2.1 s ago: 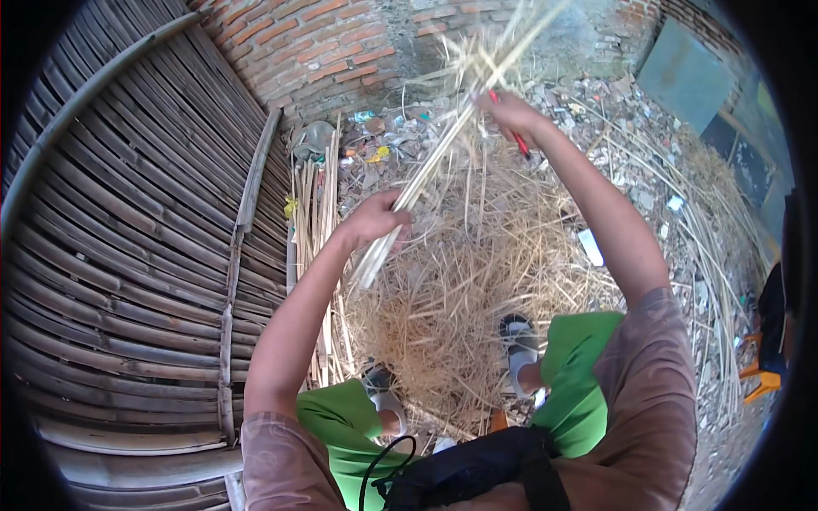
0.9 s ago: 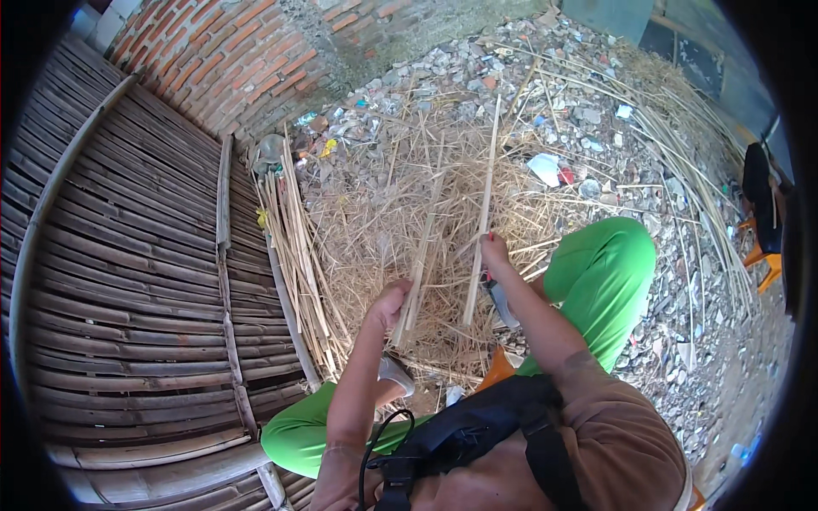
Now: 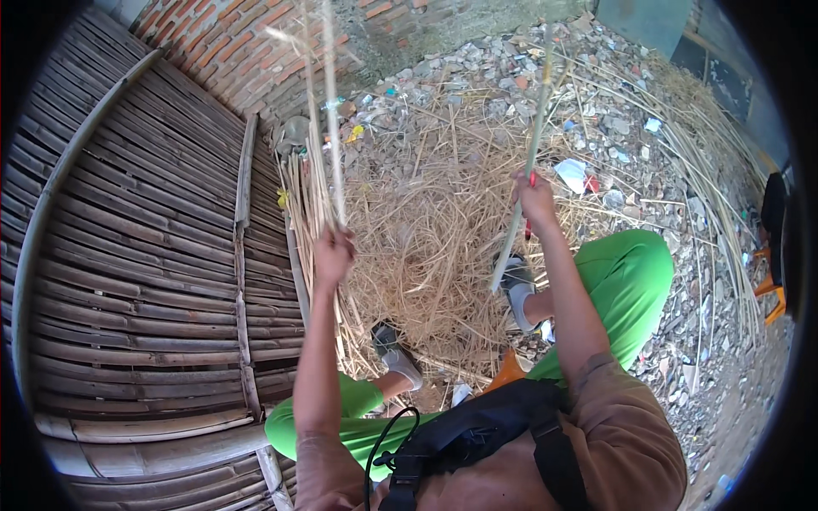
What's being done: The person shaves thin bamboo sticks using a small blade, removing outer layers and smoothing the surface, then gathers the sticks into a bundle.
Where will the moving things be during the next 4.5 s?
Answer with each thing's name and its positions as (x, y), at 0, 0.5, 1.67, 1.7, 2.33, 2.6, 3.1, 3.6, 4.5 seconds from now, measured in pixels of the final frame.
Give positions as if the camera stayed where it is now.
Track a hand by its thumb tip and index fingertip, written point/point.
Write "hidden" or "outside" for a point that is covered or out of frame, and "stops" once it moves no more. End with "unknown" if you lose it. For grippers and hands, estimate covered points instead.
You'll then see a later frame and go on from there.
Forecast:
red-handled knife: (530, 202) (462, 211) (505, 217) (500, 211) (461, 156) (461, 156) (462, 72) outside (508, 180)
greenish bamboo strip: (530, 160) (457, 196) hidden hidden (457, 159) (459, 156) (461, 124) (467, 8) hidden
pair of thin bamboo sticks: (326, 134) (375, 169) hidden hidden (482, 195) (486, 211) (490, 190) (394, 151) (360, 225)
left hand: (344, 233)/(347, 234) (374, 254)/(376, 263) (446, 289)/(445, 274) (437, 279)/(434, 266) (470, 299)/(468, 286) (479, 297)/(477, 287) (483, 285)/(484, 275) (389, 257)/(392, 248) (345, 306)/(345, 295)
right hand: (517, 176)/(511, 182) (453, 208)/(455, 208) (489, 221)/(496, 221) (486, 213)/(492, 213) (458, 162)/(463, 158) (458, 162)/(465, 157) (454, 66)/(463, 57) outside (504, 152)/(509, 156)

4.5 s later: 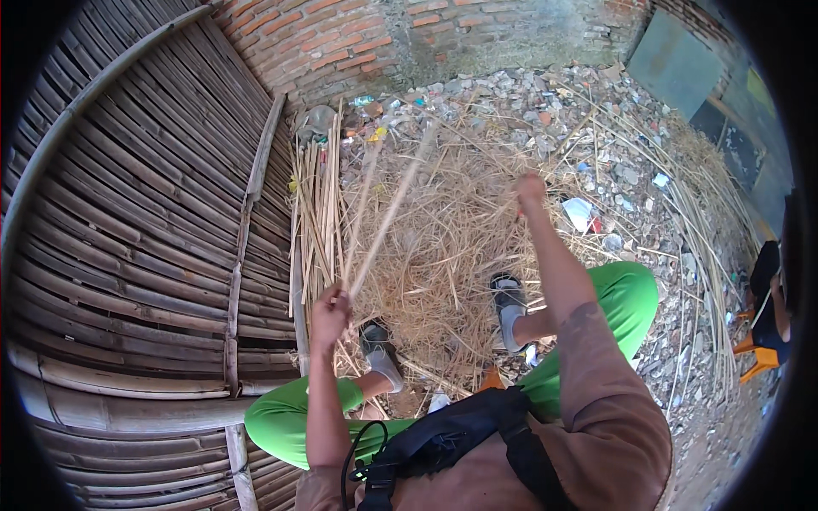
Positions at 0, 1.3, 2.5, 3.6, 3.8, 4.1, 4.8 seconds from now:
red-handled knife: (521, 204) (520, 163) (615, 129) (615, 284) (621, 276) (649, 267) (639, 278)
greenish bamboo strip: hidden (481, 142) (589, 120) (583, 212) (589, 211) (598, 209) (616, 203)
pale bamboo stick: (439, 130) (439, 130) (439, 130) (452, 151) (458, 140) (423, 131) (437, 159)
left hand: (349, 293)/(349, 283) (482, 274)/(476, 257) (434, 196)/(424, 184) (427, 184)/(421, 183) (424, 176)/(426, 174) (392, 187)/(392, 183) (433, 219)/(438, 222)
right hand: (523, 178)/(527, 183) (521, 168)/(525, 166) (608, 133)/(614, 128) (610, 286)/(613, 279) (614, 277)/(617, 269) (648, 266)/(649, 257) (633, 273)/(636, 269)

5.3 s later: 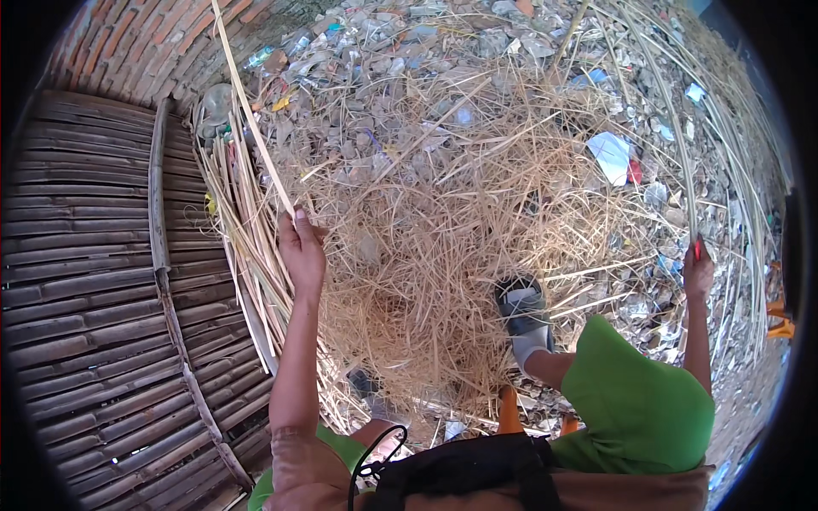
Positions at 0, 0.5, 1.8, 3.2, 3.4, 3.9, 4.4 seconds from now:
red-handled knife: (697, 250) (694, 254) (632, 199) (642, 222) (648, 226) (629, 208) (626, 207)
greenish bamboo strip: (675, 128) (658, 144) (552, 99) hidden hidden hidden hidden
pale bamboo stick: (253, 121) (358, 170) hidden hidden hidden hidden hidden
thin bamboo stick: (426, 135) (426, 135) (426, 135) (448, 121) (459, 127) outside (216, 111)
left hand: (307, 215)/(311, 213) (351, 264)/(357, 273) (415, 164)/(396, 128) (444, 132)/(441, 121) (441, 136)/(438, 132) (255, 2)/(267, 6) unknown
right hand: (691, 247)/(695, 239) (690, 252)/(696, 240) (611, 199)/(611, 172) (628, 214)/(621, 204) (633, 217)/(626, 209) (615, 199)/(606, 194) (605, 196)/(593, 190)

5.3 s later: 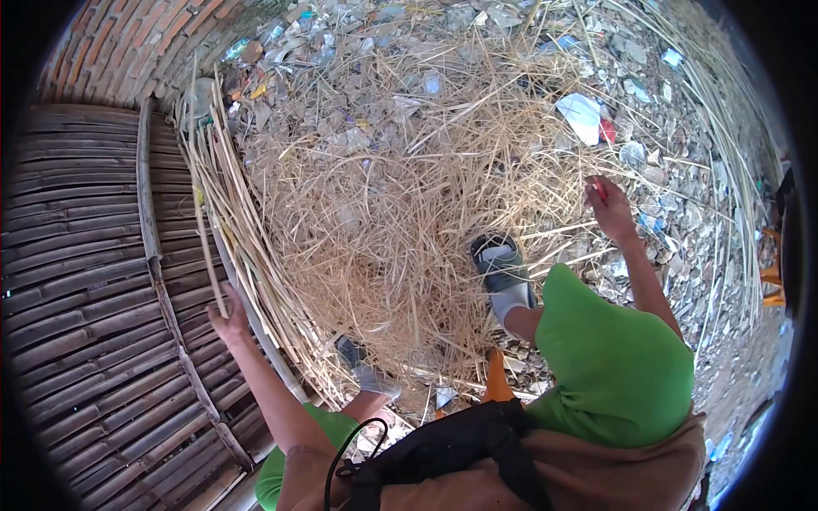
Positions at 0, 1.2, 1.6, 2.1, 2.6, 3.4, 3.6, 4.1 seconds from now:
red-handled knife: (599, 190) (584, 81) (683, 195) (682, 206) (680, 222) (687, 159) (681, 162) (684, 155)
slender bamboo splint: hidden hidden hidden hidden (374, 400) (387, 387) (402, 398) (394, 396)
left hand: (209, 307)/(216, 295) (253, 453)/(242, 433) (304, 474)/(311, 449) (390, 457)/(407, 442) (370, 411)/(367, 404) (436, 395)/(435, 388) (390, 398)/(387, 393) (352, 384)/(349, 381)
right hand: (589, 185)/(589, 184) (588, 96)/(567, 76) (679, 203)/(660, 165) (695, 205)/(682, 185) (679, 236)/(664, 199) (678, 195)/(667, 174) (672, 199)/(662, 185) (681, 194)/(673, 182)

